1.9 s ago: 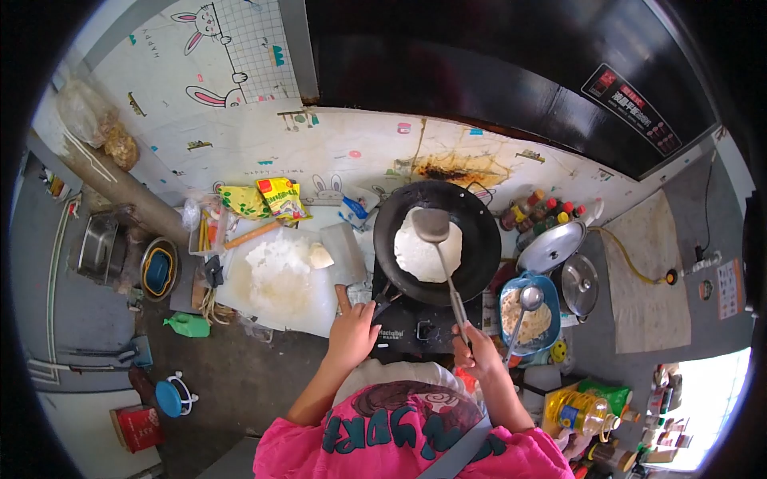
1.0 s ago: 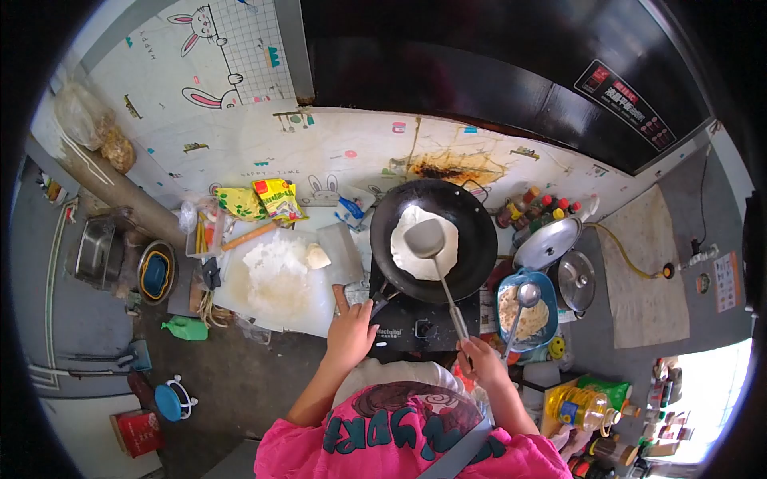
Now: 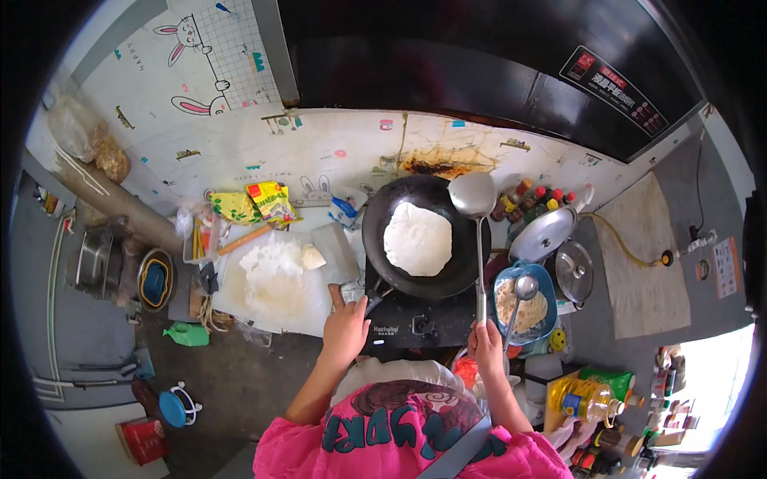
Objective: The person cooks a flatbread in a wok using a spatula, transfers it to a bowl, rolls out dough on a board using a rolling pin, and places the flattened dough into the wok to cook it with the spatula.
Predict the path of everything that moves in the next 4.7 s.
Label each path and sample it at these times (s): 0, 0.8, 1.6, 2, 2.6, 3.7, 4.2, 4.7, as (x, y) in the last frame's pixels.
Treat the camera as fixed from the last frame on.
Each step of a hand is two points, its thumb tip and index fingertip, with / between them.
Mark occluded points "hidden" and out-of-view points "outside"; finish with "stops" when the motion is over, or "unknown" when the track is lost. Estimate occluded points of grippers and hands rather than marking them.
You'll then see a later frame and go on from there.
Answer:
long metal spatula: (479, 249) (450, 256) (456, 240) (477, 249) (471, 252) (470, 254) (477, 269) (480, 272)
right hand: (477, 323)/(472, 329) (467, 311)/(476, 306) (466, 305)/(476, 303) (479, 324)/(490, 319) (476, 327)/(486, 324) (474, 328)/(485, 324) (480, 322)/(484, 319) (486, 323)/(493, 309)

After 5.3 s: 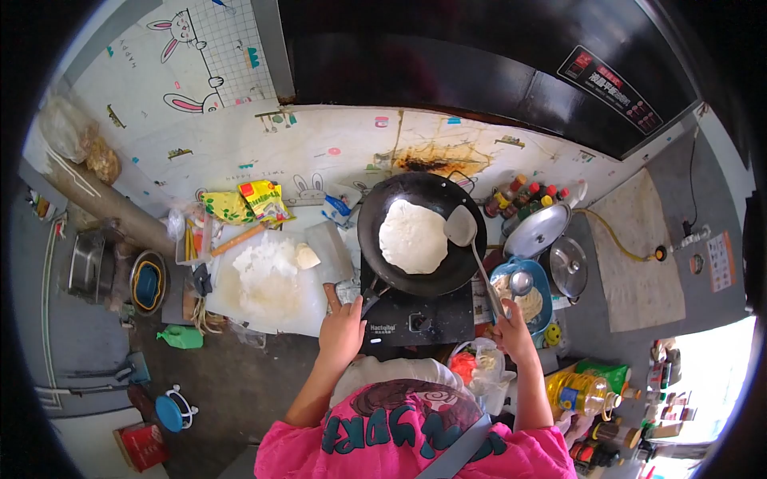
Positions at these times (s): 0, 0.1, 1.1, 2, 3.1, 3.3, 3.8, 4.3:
long metal spatula: (482, 269) (481, 271) (481, 266) (479, 263) (480, 260) (479, 262) (476, 261) (471, 258)
right hand: (498, 319)/(502, 302) (497, 320)/(501, 303) (498, 315)/(505, 296) (492, 312)/(499, 295) (492, 309)/(498, 294) (491, 310)/(497, 294) (489, 311)/(495, 296) (487, 305)/(494, 289)

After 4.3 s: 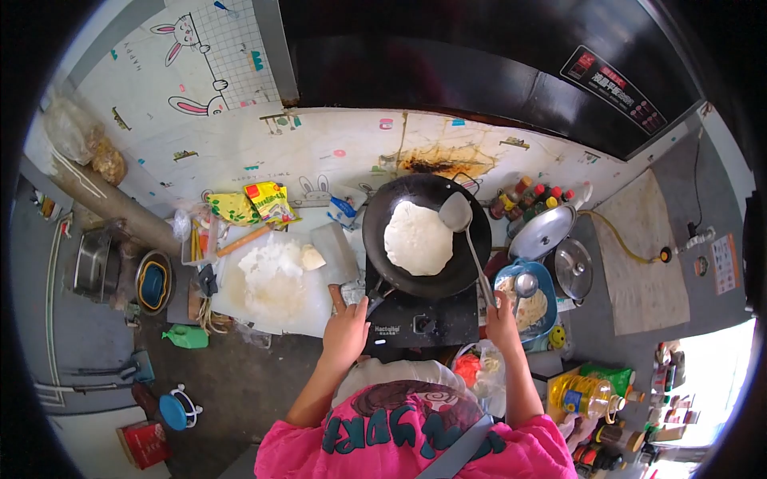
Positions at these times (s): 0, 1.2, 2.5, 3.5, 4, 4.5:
long metal spatula: (476, 260) (481, 266) (482, 263) (492, 256) (485, 263) (484, 271)
left hand: (366, 325)/(364, 300) (367, 325)/(365, 299) (364, 327)/(352, 320) (366, 324)/(355, 315) stops
right hand: (491, 307)/(498, 291) (494, 313)/(497, 301) (492, 322)/(483, 320) (535, 289)/(540, 287) (539, 262)/(551, 271) (530, 287)/(538, 297)

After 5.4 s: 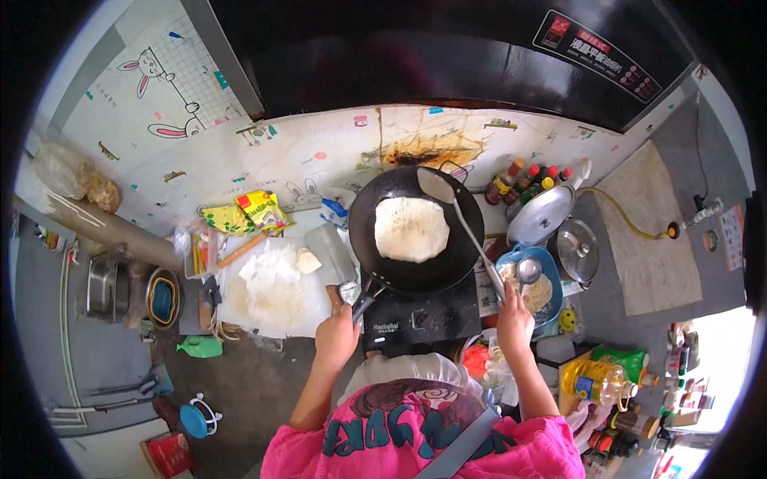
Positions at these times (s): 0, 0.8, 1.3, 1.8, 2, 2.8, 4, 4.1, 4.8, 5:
long metal spatula: (470, 234) (433, 259) (439, 254) (475, 268) (487, 270) (444, 283) (433, 252) (448, 240) (424, 242) (425, 250)
right hand: (501, 305)/(510, 281) (464, 305)/(466, 297) (461, 299)/(464, 286) (506, 314)/(507, 294) (528, 314)/(525, 293) (488, 322)/(483, 302) (461, 301)/(460, 289) (462, 313)/(466, 298) (443, 298)/(452, 291) (452, 307)/(461, 299)

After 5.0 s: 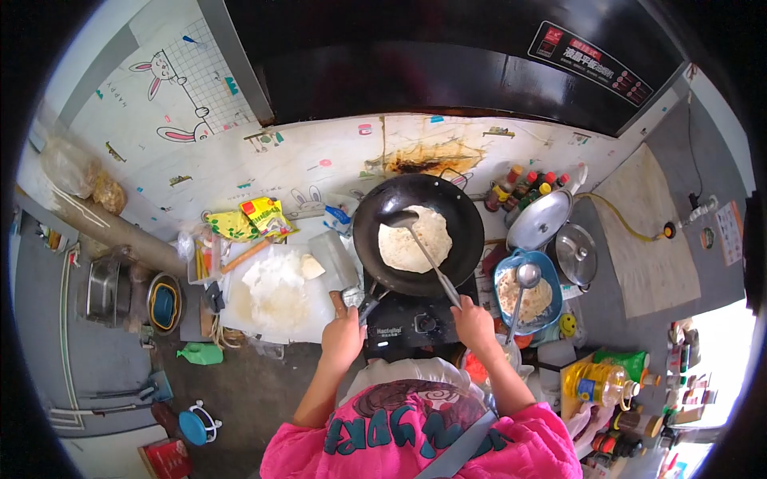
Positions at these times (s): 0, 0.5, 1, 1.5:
long metal spatula: (428, 254) (442, 269) (452, 293) (464, 264)
right hand: (454, 308)/(463, 301) (470, 322)/(478, 314) (492, 339)/(499, 326) (503, 309)/(512, 306)

